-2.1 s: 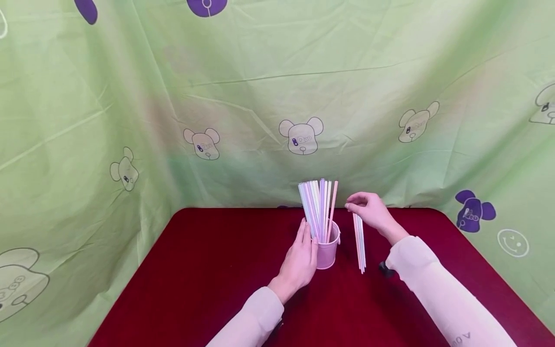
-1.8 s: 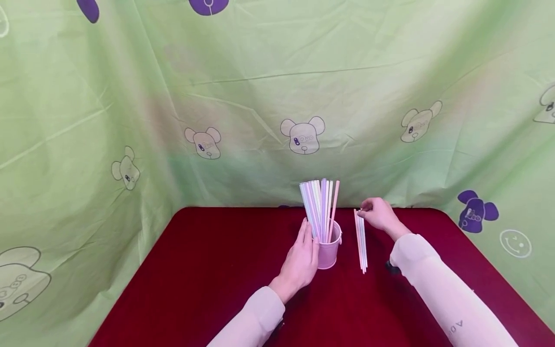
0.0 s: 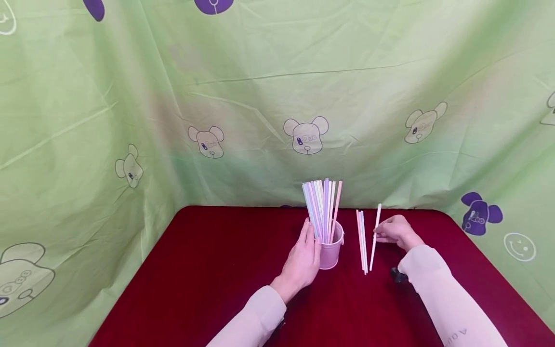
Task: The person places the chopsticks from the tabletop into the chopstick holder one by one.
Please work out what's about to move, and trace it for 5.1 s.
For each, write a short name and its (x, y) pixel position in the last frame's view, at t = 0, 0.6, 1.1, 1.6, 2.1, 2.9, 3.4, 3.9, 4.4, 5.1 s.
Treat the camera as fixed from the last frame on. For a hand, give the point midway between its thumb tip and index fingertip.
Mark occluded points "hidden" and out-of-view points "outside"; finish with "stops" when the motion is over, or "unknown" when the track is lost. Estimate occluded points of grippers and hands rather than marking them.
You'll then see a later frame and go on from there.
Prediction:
pale yellow chopstick: (375, 237) (372, 197) (356, 191) (341, 207) (337, 212) stops
pale blue-green chopstick: (365, 241) (365, 241) (365, 241) (365, 241) (365, 241) (365, 241) (366, 241) (371, 241) (371, 244) (370, 210)
right hand: (383, 231) (381, 193) (364, 189) (347, 212) (342, 220) (367, 214) (374, 233) (378, 235) (377, 237) (380, 201)

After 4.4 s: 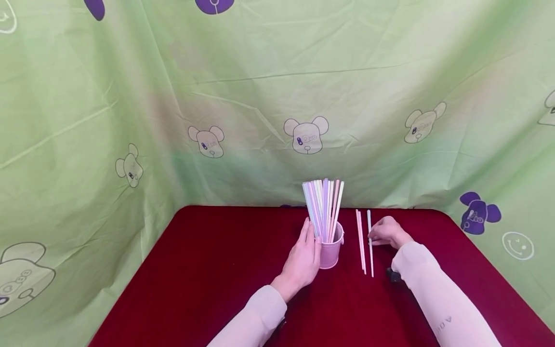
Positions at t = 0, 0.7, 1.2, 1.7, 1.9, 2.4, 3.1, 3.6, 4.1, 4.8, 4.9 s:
pale blue-green chopstick: (370, 243) (370, 209) (361, 191) (342, 209) stops
right hand: (377, 236) (380, 200) (370, 185) (348, 211) (345, 215) (348, 215) (370, 220) (371, 231) (375, 234) (380, 231) (381, 226)

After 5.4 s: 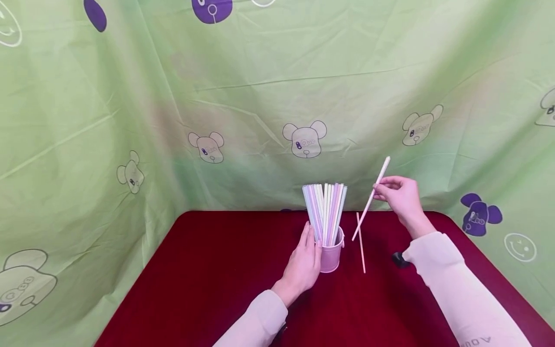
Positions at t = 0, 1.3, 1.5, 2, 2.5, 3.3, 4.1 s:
pale pink chopstick: (370, 199) (341, 214) stops
right hand: (382, 186) (348, 212) (351, 207) (361, 196) (367, 193) (366, 234) unknown

